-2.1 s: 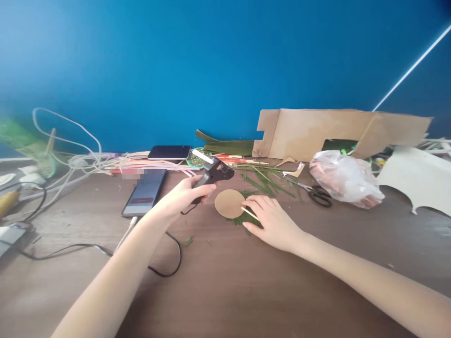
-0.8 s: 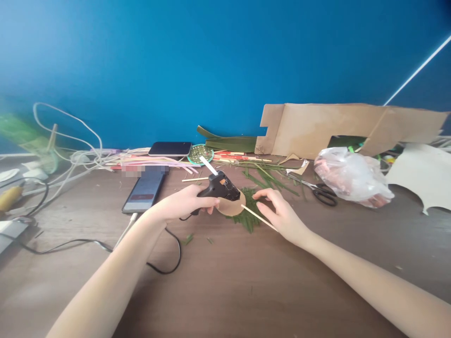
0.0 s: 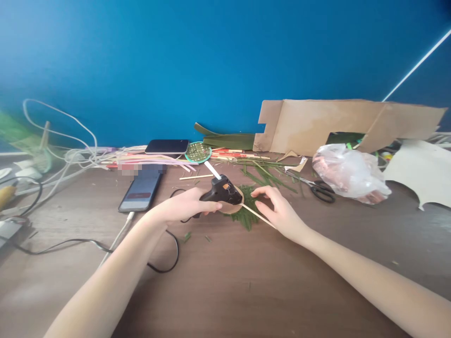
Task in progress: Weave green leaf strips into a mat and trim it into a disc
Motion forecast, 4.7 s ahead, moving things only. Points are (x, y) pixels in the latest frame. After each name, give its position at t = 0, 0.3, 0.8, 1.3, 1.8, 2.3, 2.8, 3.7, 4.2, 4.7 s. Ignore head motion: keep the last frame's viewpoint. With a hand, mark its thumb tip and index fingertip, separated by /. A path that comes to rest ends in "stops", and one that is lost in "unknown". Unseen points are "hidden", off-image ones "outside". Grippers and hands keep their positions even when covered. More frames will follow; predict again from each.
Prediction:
black hot glue gun: (223, 192) (223, 191) (222, 191) (222, 190) (206, 174) (210, 175) (209, 176) (207, 175) (204, 176) (202, 176)
left hand: (225, 205)/(216, 208) (225, 204)/(217, 206) (224, 204)/(217, 203) (224, 204)/(213, 210) (208, 181)/(204, 197) (212, 184)/(205, 198) (211, 187)/(199, 197) (209, 187)/(195, 195) (203, 189)/(190, 193) (202, 187)/(194, 194)

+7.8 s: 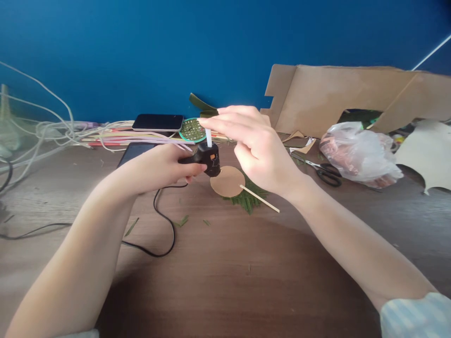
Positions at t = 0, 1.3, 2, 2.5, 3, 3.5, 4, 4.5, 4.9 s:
right hand: (238, 134)/(192, 128) (216, 167)/(190, 114) (216, 163)/(202, 113) (219, 158)/(196, 128) (222, 154)/(198, 127) (225, 149)/(198, 119) (225, 145)/(198, 116) (227, 147)/(205, 111) (230, 144)/(204, 115)

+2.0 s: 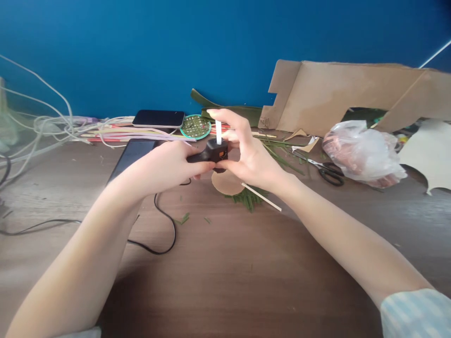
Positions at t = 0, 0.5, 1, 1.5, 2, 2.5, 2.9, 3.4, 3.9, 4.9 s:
right hand: (219, 160)/(206, 108) (222, 155)/(200, 124) (226, 151)/(202, 123) (229, 146)/(202, 114) (228, 142)/(202, 111) (230, 144)/(209, 106) (234, 141)/(208, 110) (227, 142)/(202, 113) (231, 142)/(207, 114) (232, 143)/(210, 115)

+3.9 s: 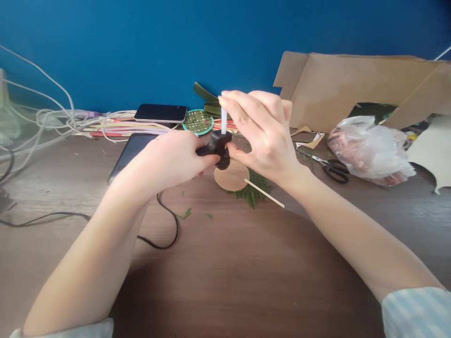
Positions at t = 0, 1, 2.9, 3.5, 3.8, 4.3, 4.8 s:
black hot glue gun: (219, 146) (220, 145) (219, 145) (231, 147) (232, 146) (229, 144) (229, 144)
left hand: (216, 159)/(205, 168) (218, 157)/(205, 166) (221, 157)/(211, 156) (228, 163)/(219, 166) (228, 160)/(214, 169) (229, 158)/(213, 164) (224, 157)/(214, 163)
right hand: (235, 135)/(210, 105) (236, 136)/(213, 107) (252, 97)/(233, 93) (245, 75)/(218, 137) (252, 67)/(225, 140) (238, 77)/(222, 127) (240, 75)/(223, 124)

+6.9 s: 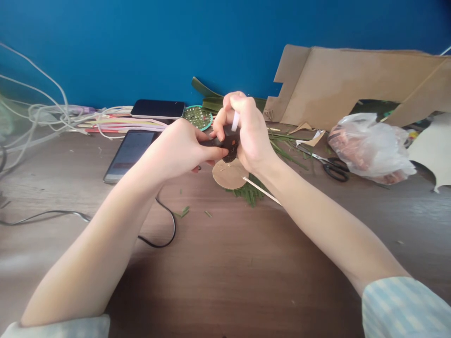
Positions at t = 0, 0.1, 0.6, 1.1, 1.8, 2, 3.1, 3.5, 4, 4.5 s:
black hot glue gun: (228, 143) (228, 142) (230, 140) (230, 140) (226, 143) (224, 144) (224, 146) (228, 141) (234, 139) (236, 147)
left hand: (226, 153)/(218, 158) (225, 152)/(219, 156) (229, 150)/(220, 156) (229, 151)/(221, 156) (220, 155)/(207, 158) (218, 156)/(201, 159) (218, 157)/(203, 161) (222, 154)/(205, 160) (227, 154)/(219, 157) (233, 161)/(223, 166)
right hand: (234, 71)/(230, 112) (236, 70)/(229, 112) (231, 81)/(230, 106) (227, 86)/(227, 106) (224, 91)/(223, 109) (223, 93)/(223, 110) (222, 96)/(227, 110) (239, 57)/(215, 126) (241, 64)/(219, 129) (233, 108)/(223, 127)

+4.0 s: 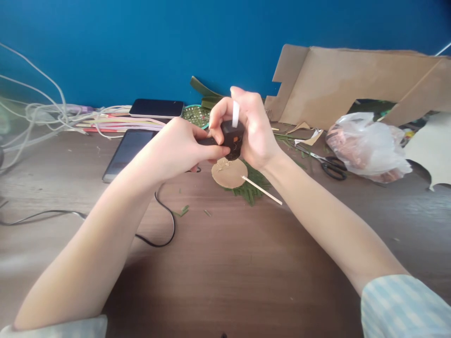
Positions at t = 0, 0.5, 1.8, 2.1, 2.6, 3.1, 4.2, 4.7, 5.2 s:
black hot glue gun: (231, 139) (234, 147) (188, 165) (190, 169) (193, 170) (185, 168) stops
leaf-covered cardboard disc with stick handle: (229, 173) (229, 173) (231, 172) (242, 156) (252, 158) (247, 172) (246, 175) stops
left hand: (225, 154)/(217, 157) (231, 160)/(221, 166) (187, 174)/(181, 167) (188, 182)/(180, 174) (194, 181)/(195, 164) (212, 177)/(224, 164) (225, 176)/(241, 167) (227, 176)/(238, 168) (227, 178)/(237, 171)
right hand: (238, 64)/(216, 128) (230, 108)/(221, 126) (268, 190)/(274, 193) (279, 182)/(284, 188) (287, 184)/(289, 192) (286, 188)/(289, 195) (285, 187)/(288, 194) (284, 190)/(285, 195) (281, 191)/(281, 194)

